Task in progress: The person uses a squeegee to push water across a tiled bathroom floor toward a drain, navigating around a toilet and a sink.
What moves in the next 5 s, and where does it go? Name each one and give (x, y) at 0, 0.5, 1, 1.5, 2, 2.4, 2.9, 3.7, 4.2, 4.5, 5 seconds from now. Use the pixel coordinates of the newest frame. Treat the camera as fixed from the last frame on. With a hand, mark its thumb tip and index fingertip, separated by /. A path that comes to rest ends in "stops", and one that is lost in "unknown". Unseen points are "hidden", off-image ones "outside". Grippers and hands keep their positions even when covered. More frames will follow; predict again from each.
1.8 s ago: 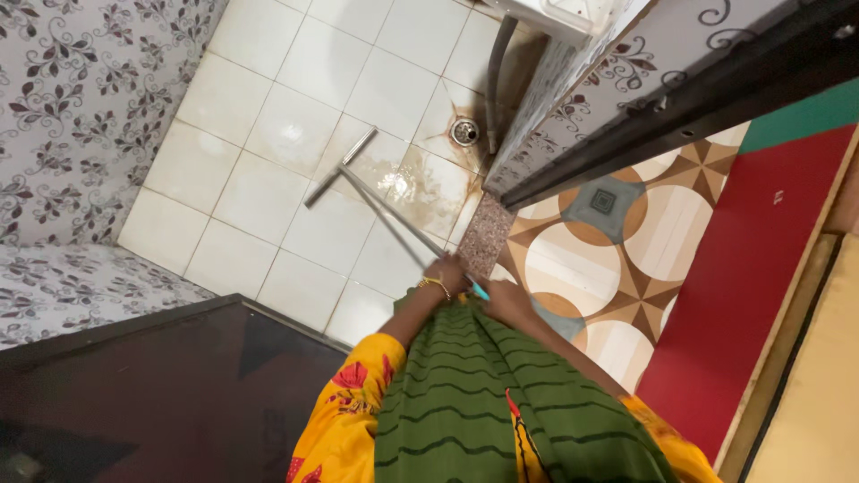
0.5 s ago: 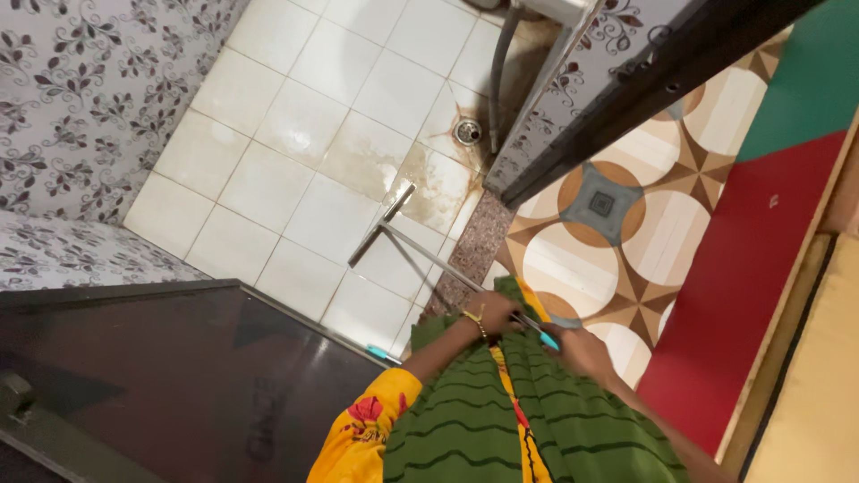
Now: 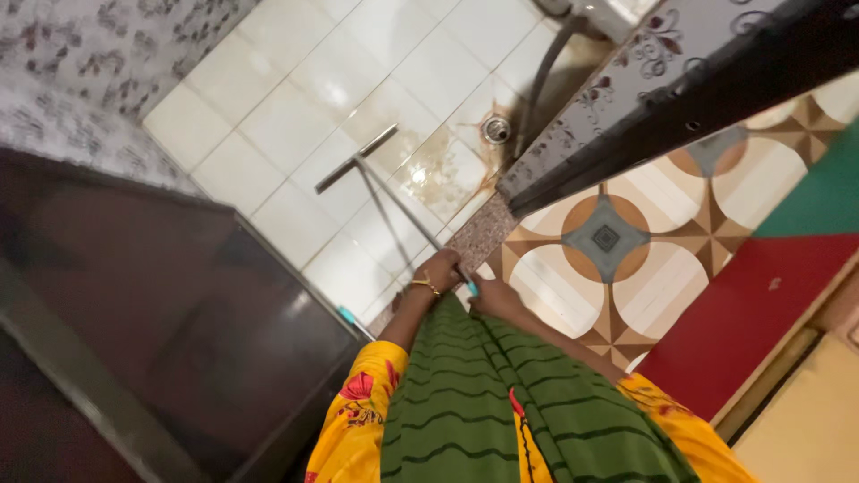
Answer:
metal floor squeegee with teal grip: (403, 209) (446, 249) (425, 260) (391, 242) (424, 203) (379, 146) (392, 138) (336, 75) (395, 80) (366, 44) (352, 46)
left hand: (462, 273)/(458, 265) (508, 301)/(511, 290) (500, 329)/(490, 316) (474, 290)/(464, 268) (513, 250)/(508, 236) (455, 201)/(449, 188) (459, 191)/(458, 181) (407, 147)/(405, 126) (474, 143)/(481, 130) (440, 102)/(439, 92) (428, 92)/(435, 75)
right hand: (471, 304)/(474, 283) (540, 330)/(533, 306) (521, 353)/(510, 327) (489, 306)/(484, 286) (537, 258)/(535, 245) (465, 215)/(464, 200) (475, 206)/(464, 179) (411, 154)/(397, 128) (468, 141)/(467, 117) (440, 108)/(435, 87) (454, 94)/(440, 73)

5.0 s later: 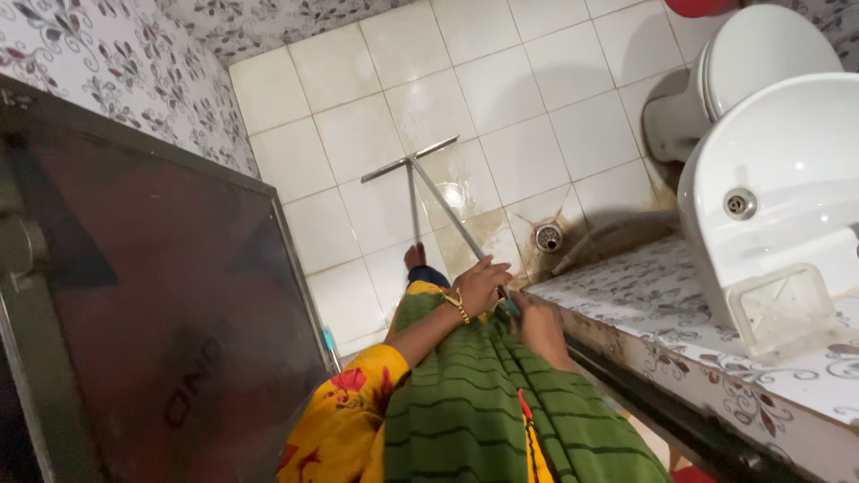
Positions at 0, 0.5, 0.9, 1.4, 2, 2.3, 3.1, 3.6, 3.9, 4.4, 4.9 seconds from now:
metal floor squeegee with teal grip: (451, 213) (433, 130) (480, 163) (453, 109) (497, 114) (546, 143) (570, 120) (515, 67) (532, 98) (510, 41) (535, 81)
left hand: (492, 290)/(507, 281) (483, 217)/(491, 202) (527, 274)/(540, 261) (495, 212)/(505, 205) (562, 203)/(562, 176) (601, 237)/(602, 221) (599, 205)/(609, 192) (524, 161)/(538, 140) (560, 181)/(571, 172) (516, 127)/(532, 118) (546, 168)/(558, 164)
right hand: (514, 320)/(512, 291) (488, 226)/(490, 204) (530, 284)/(545, 265) (507, 227)/(512, 207) (571, 213)/(574, 191) (622, 249)/(627, 231) (617, 209)/(624, 192) (525, 169)/(534, 151) (571, 195)/(578, 177) (522, 129)/(538, 118) (561, 192)/(570, 179)

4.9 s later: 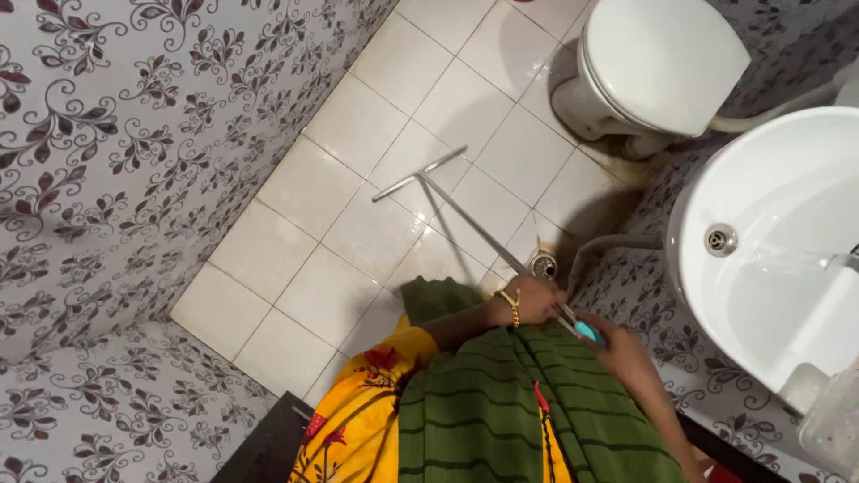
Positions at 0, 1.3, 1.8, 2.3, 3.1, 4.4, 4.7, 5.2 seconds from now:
metal floor squeegee with teal grip: (483, 233) (480, 164) (506, 156) (507, 123) (529, 187) (585, 236) (585, 333) (594, 283)
left hand: (550, 312)/(558, 301) (521, 247)/(528, 240) (552, 256)/(553, 239) (527, 223)/(536, 201) (534, 295)/(549, 282) (558, 330)/(573, 315) (575, 453)/(587, 438) (570, 378)/(580, 360)
right hand: (583, 337)/(579, 312) (528, 274)/(534, 255) (568, 270)/(573, 243) (532, 236)/(536, 210) (544, 321)/(555, 289) (568, 360)/(578, 336) outside/(605, 475) (588, 406)/(596, 376)

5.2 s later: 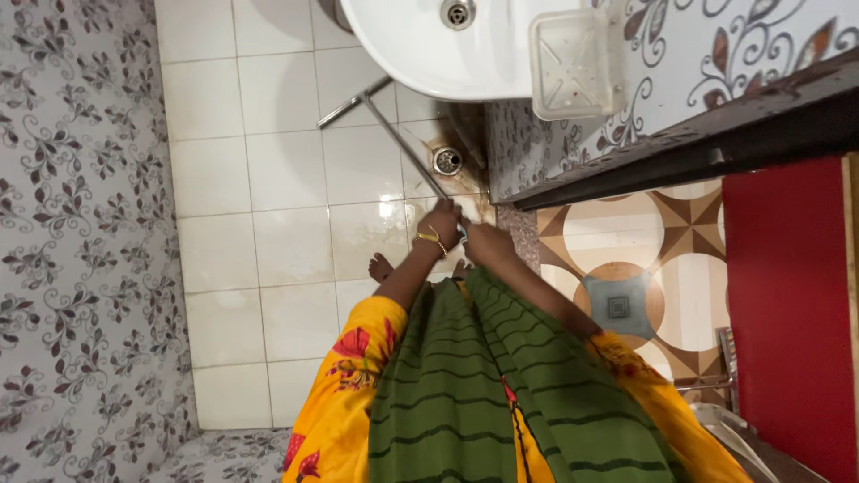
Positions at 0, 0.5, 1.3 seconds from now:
metal floor squeegee with teal grip: (404, 149) (443, 210) (395, 207)
left hand: (461, 233)/(458, 213) (511, 297)/(509, 275) (467, 264)/(467, 249)
right hand: (471, 244)/(463, 217) (525, 314)/(514, 282) (497, 286)/(489, 259)

